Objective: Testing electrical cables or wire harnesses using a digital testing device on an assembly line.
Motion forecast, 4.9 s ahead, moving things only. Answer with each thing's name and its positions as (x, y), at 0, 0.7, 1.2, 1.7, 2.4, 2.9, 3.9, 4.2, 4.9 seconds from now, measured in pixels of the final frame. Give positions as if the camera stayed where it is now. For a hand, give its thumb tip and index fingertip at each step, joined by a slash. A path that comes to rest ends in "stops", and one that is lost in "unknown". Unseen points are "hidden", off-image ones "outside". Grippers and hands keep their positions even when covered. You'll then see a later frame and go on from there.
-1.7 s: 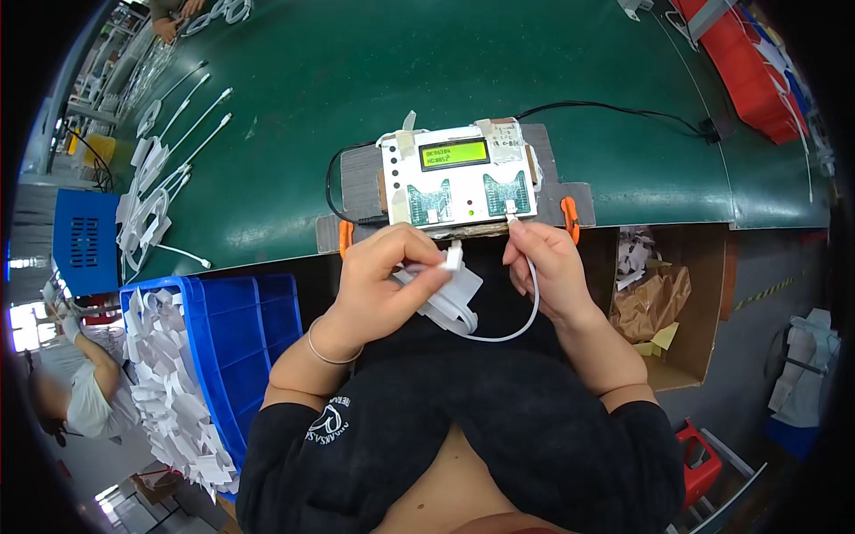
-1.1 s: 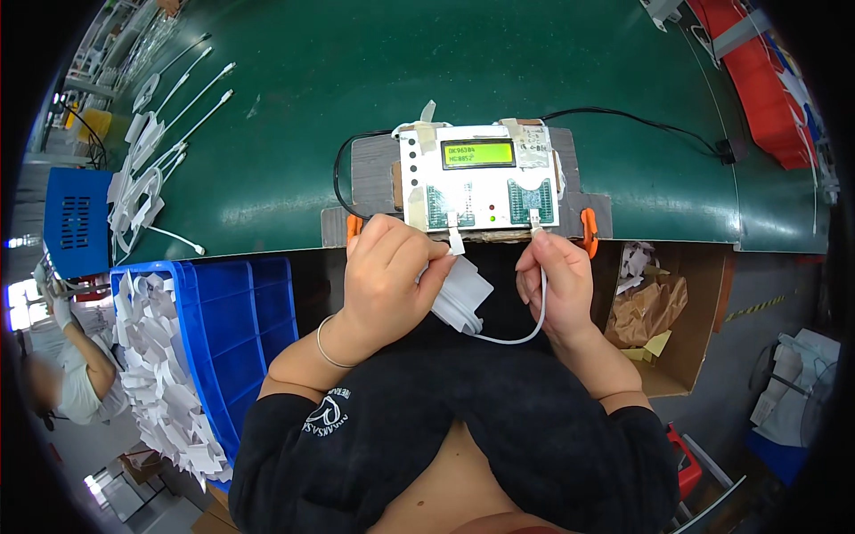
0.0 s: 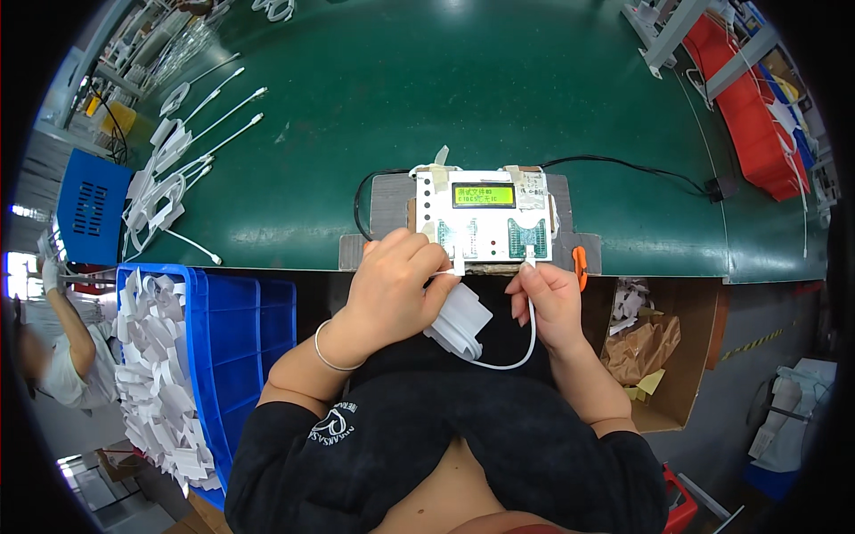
white coiled cable with paper sleeve: (457, 324) (371, 22) (438, 50) (435, 74) (444, 92) (426, 78) (434, 111) (429, 111) (444, 131)
left hand: (450, 278)/(437, 274) (327, 118)/(358, 45) (426, 91)/(430, 79) (399, 69)/(405, 71) (462, 131)/(472, 127) (446, 113)/(455, 106) (428, 137)/(438, 134) (433, 126)/(441, 130) (442, 112)/(442, 107)
right hand: (527, 265)/(509, 293) (696, 36)/(672, 20) (535, 52)/(509, 43) (527, 57)/(503, 59) (508, 78)/(515, 74) (457, 129)/(447, 113) (473, 109)/(468, 100) (476, 111)/(459, 100) (477, 108)/(475, 100)

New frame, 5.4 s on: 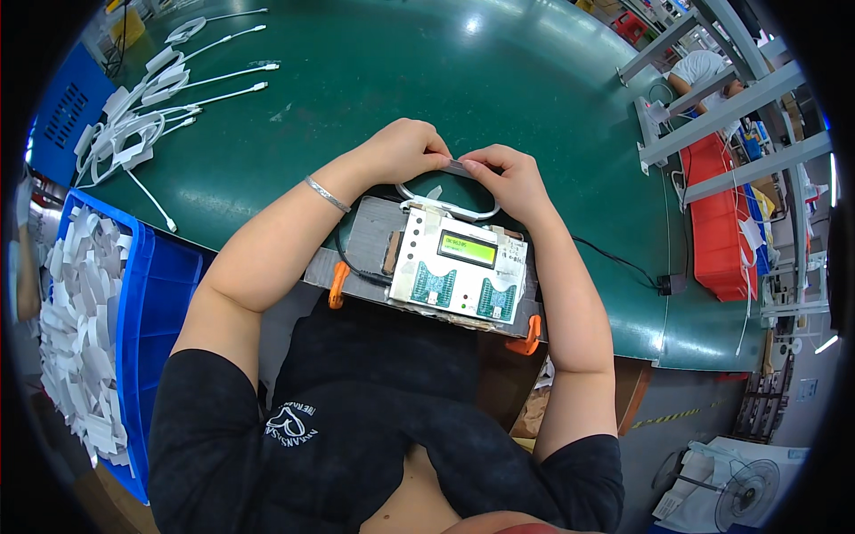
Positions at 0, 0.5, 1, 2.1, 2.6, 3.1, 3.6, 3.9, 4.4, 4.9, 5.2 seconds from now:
white coiled cable with paper sleeve: (452, 188) (455, 192) (456, 193) outside outside outside outside outside hidden hidden hidden
white coiled cable with paper sleeve: hidden hidden (136, 142) (136, 142) (136, 142) (136, 142) (148, 136) (231, 145) (306, 124) (435, 99) (469, 115)
left hand: (446, 162)/(442, 160) (446, 160)/(444, 158) (437, 169)/(447, 164) (407, 134)/(406, 99) (329, 78)/(324, 47) (298, 83)/(303, 78) (271, 88)/(271, 79) (379, 85)/(381, 80) (462, 148)/(466, 125) (380, 112)/(375, 74) (355, 119)/(346, 116)
right hand: (469, 164)/(467, 161) (473, 168)/(469, 164) (472, 186)/(466, 173) (469, 183)/(468, 147) unknown

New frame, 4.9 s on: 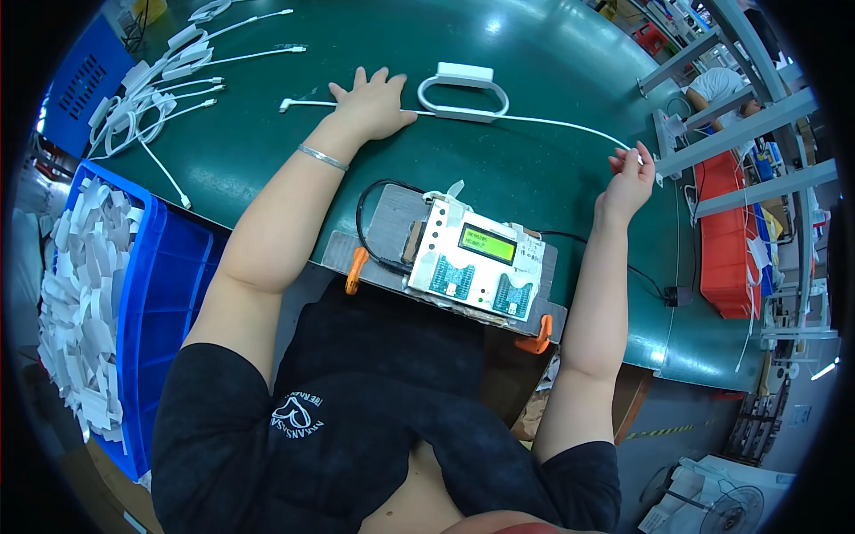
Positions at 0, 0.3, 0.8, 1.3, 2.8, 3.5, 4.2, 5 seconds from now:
white coiled cable with paper sleeve: (464, 95) (507, 112) (480, 326) (414, 355) (413, 393) (596, 175) (521, 95) (514, 116)
left hand: (405, 104)/(402, 66) (378, 109)/(369, 105) (300, 189)/(299, 180) (412, 319)/(407, 311) (409, 350)/(405, 340) (476, 135)/(501, 81) (474, 154)/(486, 147) (459, 131)/(485, 125)
right hand: (635, 150)/(636, 142) (676, 176)/(676, 171) (700, 390)/(695, 387) (500, 332)/(478, 347) (496, 322)/(480, 341) (719, 198)/(704, 186) (569, 143)/(544, 137) (553, 150)/(535, 142)

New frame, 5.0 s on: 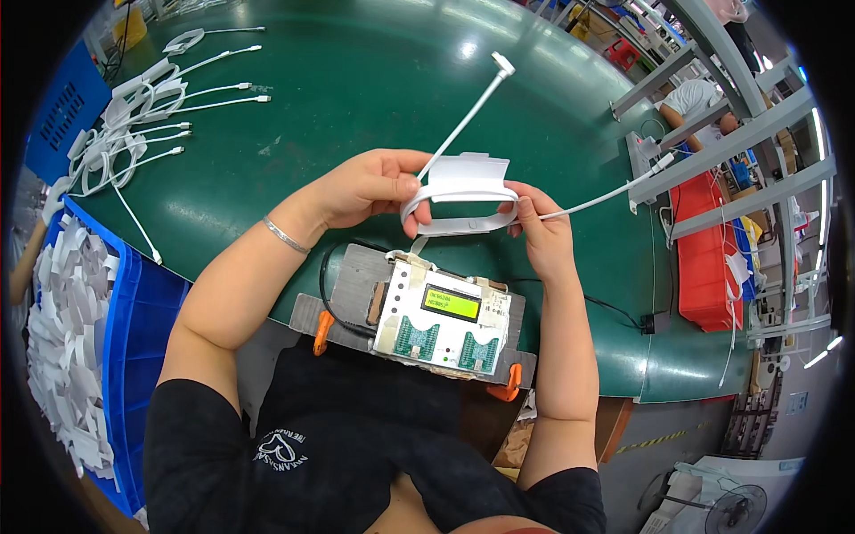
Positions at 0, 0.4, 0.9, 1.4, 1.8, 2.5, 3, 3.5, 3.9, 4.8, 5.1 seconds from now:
white coiled cable with paper sleeve: (462, 204) (463, 214) (465, 192) (439, 214) (432, 216) (442, 227) (433, 237) (430, 236) (434, 239) (428, 245) (248, 7)
left hand: (420, 187)/(449, 176) (423, 230)/(443, 227) (447, 222)/(461, 213) (405, 222)/(413, 225) (400, 230)/(410, 233) (422, 206)/(439, 199) (427, 207)/(426, 203) (424, 207)/(427, 200) (424, 206)/(427, 202) (419, 216)/(424, 219) (402, 171)/(408, 126)
right hand: (520, 196)/(502, 186) (535, 185)/(534, 178) (453, 243)/(445, 233) (460, 226)/(453, 212) (453, 231)/(441, 215) (463, 217)/(463, 203) (456, 212)/(453, 206) (452, 213)/(448, 208) (455, 220)/(449, 211) (470, 226)/(464, 206) (483, 217)/(481, 183)

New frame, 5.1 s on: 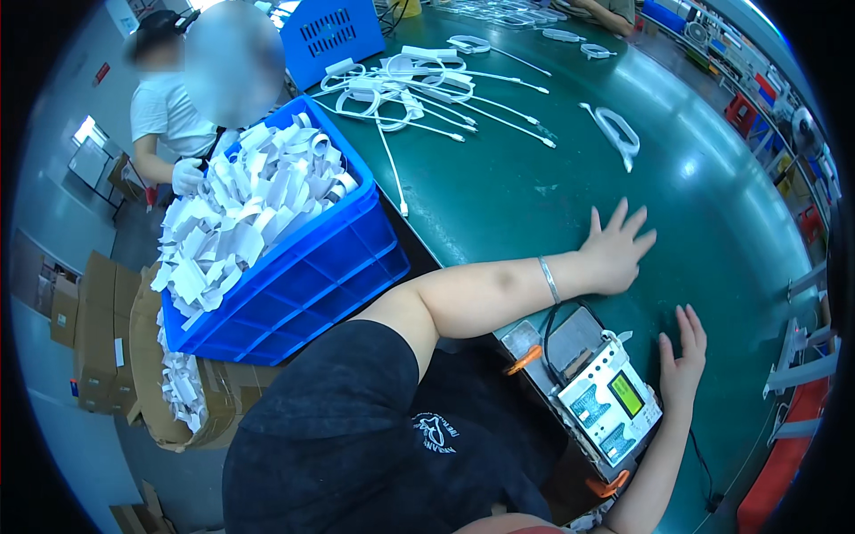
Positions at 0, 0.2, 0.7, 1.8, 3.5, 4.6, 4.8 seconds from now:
white coiled cable with paper sleeve: hidden hidden hidden (363, 90) (363, 90) (366, 92) (346, 86)
left hand: (633, 270)/(652, 235) (629, 302)/(646, 279) unknown
right hand: (669, 340)/(681, 311) (657, 344)/(665, 319) unknown

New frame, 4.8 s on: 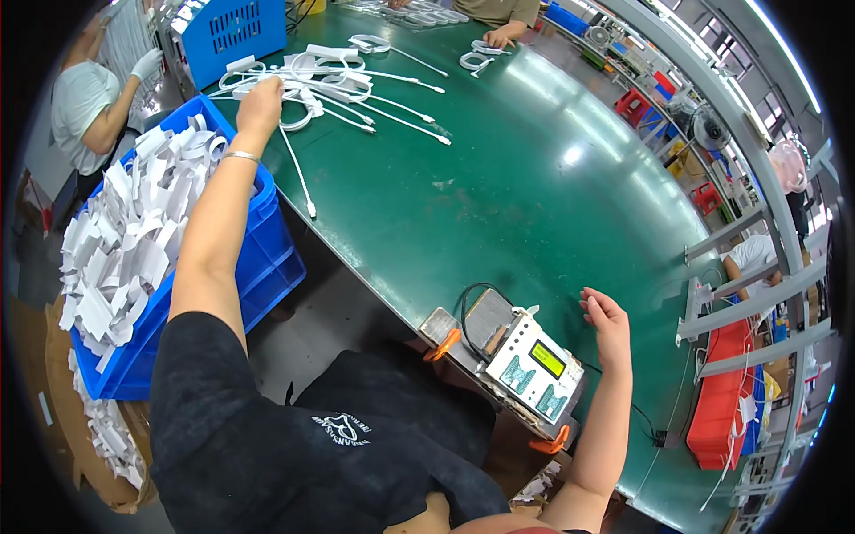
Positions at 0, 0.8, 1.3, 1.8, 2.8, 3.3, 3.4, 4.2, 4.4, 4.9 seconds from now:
white coiled cable with paper sleeve: (256, 84) (460, 329) (493, 409) (523, 423) (529, 406) (509, 409) (506, 408) (510, 403) (510, 400) (468, 405)
left hand: (279, 87)/(278, 88) (398, 243)/(391, 235) (426, 308)/(425, 307) (412, 372)/(416, 369) (455, 365)/(452, 348) (481, 400)/(488, 393) (482, 395)/(488, 387) (481, 394)/(484, 389) (484, 388)/(487, 383) (490, 395)/(486, 385)
right hand: (590, 301)/(585, 292) (621, 473)/(615, 455) (608, 477)/(588, 464) (622, 502)/(599, 499) (533, 431)/(516, 440) (539, 418)/(516, 427) (538, 418)/(514, 427) (534, 422)/(509, 429) (533, 421)/(508, 429) (530, 427)/(509, 440)

